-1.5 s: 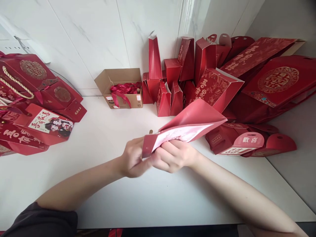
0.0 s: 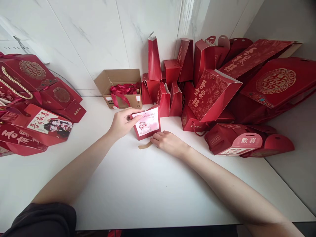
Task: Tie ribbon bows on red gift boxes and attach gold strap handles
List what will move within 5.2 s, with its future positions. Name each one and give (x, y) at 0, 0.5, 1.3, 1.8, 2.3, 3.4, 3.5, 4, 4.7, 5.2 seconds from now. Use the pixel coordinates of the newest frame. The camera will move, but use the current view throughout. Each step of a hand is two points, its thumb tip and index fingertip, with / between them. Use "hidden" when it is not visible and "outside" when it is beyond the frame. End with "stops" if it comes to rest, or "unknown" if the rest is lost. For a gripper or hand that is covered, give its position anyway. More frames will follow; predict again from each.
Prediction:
small red gift box with pink picture panel: (147, 122) (148, 124) (151, 120) (155, 123) (156, 123) (164, 130) (164, 130) (162, 129) (165, 129) (166, 130)
gold strap handle: (147, 145) (146, 145) (146, 142) (146, 142) (152, 133) (169, 125) (169, 123) (162, 115) (170, 106) (170, 107)
left hand: (142, 116)/(144, 111) (144, 114)/(144, 115) (150, 106)/(148, 112) (152, 111)/(151, 116) (154, 111)/(153, 116) (170, 123)/(168, 119) (167, 120)/(167, 120) (163, 114)/(164, 117) (164, 118)/(165, 120) (164, 120)/(166, 121)
right hand: (157, 141)/(156, 142) (157, 141)/(158, 143) (158, 141)/(158, 143) (157, 142)/(159, 144) (158, 133)/(157, 134) (172, 112)/(168, 113) (171, 113)/(169, 112) (168, 119)/(165, 125) (171, 114)/(173, 114) (171, 115)/(171, 115)

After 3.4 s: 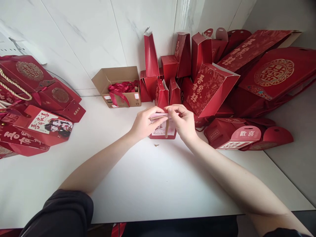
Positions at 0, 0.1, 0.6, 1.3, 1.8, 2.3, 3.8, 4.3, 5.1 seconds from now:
small red gift box with pink picture panel: (162, 126) (163, 126) (160, 125) (164, 125) (164, 126) (164, 126) (158, 120) (158, 121) (160, 127)
gold strap handle: (167, 121) (167, 119) (160, 112) (168, 102) (167, 103) (166, 106) (158, 99) (158, 99) (165, 103)
small metal fastener: (157, 145) (157, 145) (157, 145) (157, 145) (157, 145) (157, 145) hidden hidden (162, 116)
left hand: (168, 119)/(166, 115) (165, 116)/(165, 116) (161, 110)/(162, 113) (162, 115)/(163, 117) (162, 117)/(164, 118) (164, 117)/(164, 115) (155, 109)/(154, 112) (155, 109)/(154, 112) (159, 115)/(160, 118)
right hand: (169, 108)/(165, 110) (169, 109)/(167, 108) (166, 115)/(163, 121) (169, 110)/(171, 110) (168, 111)/(169, 111) (170, 114)/(166, 113) (158, 145)/(156, 147) (161, 146)/(157, 148) (165, 118)/(168, 119)

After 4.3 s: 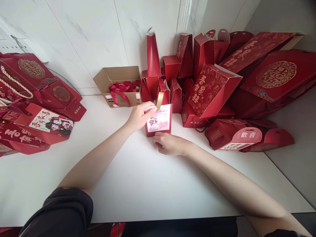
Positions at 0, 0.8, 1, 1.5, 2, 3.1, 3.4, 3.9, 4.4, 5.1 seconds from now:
small red gift box with pink picture panel: (159, 120) (161, 127) (161, 127) (162, 122) stops
gold strap handle: (160, 99) (167, 103) (166, 104) (163, 101) stops
small metal fastener: hidden (164, 116) (164, 140) (164, 140) (164, 140) (164, 140) (164, 140) (169, 146) hidden hidden
left hand: (157, 109)/(155, 112) (161, 115)/(161, 118) (161, 115)/(160, 118) (158, 112)/(158, 114) stops
right hand: (162, 146)/(158, 148) (166, 118)/(170, 119) (167, 118)/(171, 119) (184, 153)/(181, 149) (193, 137)/(187, 137) (180, 142)/(178, 144) (176, 139)/(174, 143) (175, 145)/(171, 147) (173, 145)/(171, 147) (166, 143)/(162, 144)

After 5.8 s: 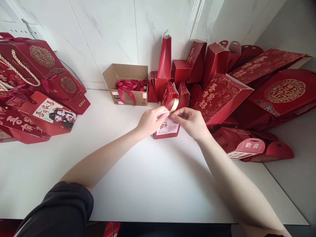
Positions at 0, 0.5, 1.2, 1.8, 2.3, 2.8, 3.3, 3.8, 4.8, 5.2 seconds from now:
small red gift box with pink picture panel: (166, 126) (167, 126) (171, 128) (169, 137) (169, 141) (170, 142) (171, 141) stops
gold strap handle: (174, 105) (174, 104) (178, 108) (175, 115) (170, 120) stops
left hand: (168, 114)/(167, 117) (168, 115)/(168, 117) (176, 122)/(169, 121) (172, 128)/(171, 127) (170, 132)/(169, 128) (170, 132)/(170, 127) (170, 133)/(169, 128) (171, 131)/(168, 126) stops
right hand: (172, 117)/(173, 117) (172, 116)/(176, 113) (175, 118)/(178, 118) (182, 121)/(182, 118) (176, 123)/(174, 129) (177, 126)/(175, 127) (180, 125)/(177, 126) stops

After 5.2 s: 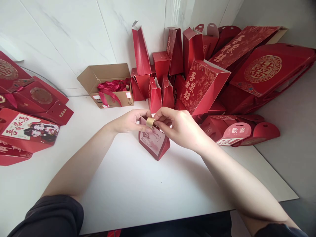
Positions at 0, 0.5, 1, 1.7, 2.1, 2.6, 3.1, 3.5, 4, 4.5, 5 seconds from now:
small red gift box with pink picture panel: (154, 141) (154, 141) (154, 141) (154, 141) (154, 141) (154, 143) (155, 132) (154, 134) (152, 134) stops
gold strap handle: (150, 122) (150, 121) (150, 121) (149, 122) (150, 122) (149, 124) (155, 106) (151, 109) (150, 111) (152, 108) (152, 107)
left hand: (153, 132)/(151, 125) (153, 132)/(150, 126) (153, 133)/(150, 126) (153, 133)/(148, 126) (153, 133)/(148, 126) (153, 133)/(148, 127) (154, 116)/(153, 122) (152, 123)/(152, 126) (150, 122)/(150, 126) (151, 120)/(151, 122) (151, 120)/(145, 125)
right hand: (158, 123)/(156, 124) (159, 124)/(158, 125) (159, 123)/(158, 125) (158, 124)/(156, 126) (158, 125)/(154, 129) (155, 130)/(155, 131) (161, 117)/(162, 118) (162, 120)/(156, 122) (161, 121)/(154, 122) (162, 115)/(150, 105) (158, 117)/(151, 102)

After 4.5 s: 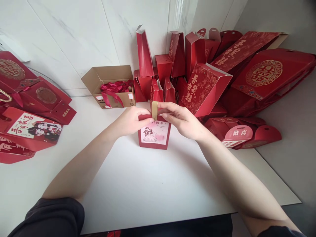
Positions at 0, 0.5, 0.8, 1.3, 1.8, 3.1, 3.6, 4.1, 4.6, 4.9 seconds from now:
left hand: (153, 121)/(154, 123) (154, 121)/(148, 126) (154, 117)/(148, 123) (153, 117)/(147, 123) (153, 117)/(147, 123) (159, 120)/(152, 124) (154, 118)/(148, 123) (153, 115)/(146, 123) (155, 116)/(151, 121) (154, 117)/(152, 121)
right hand: (165, 116)/(153, 106) (160, 118)/(154, 104) stops

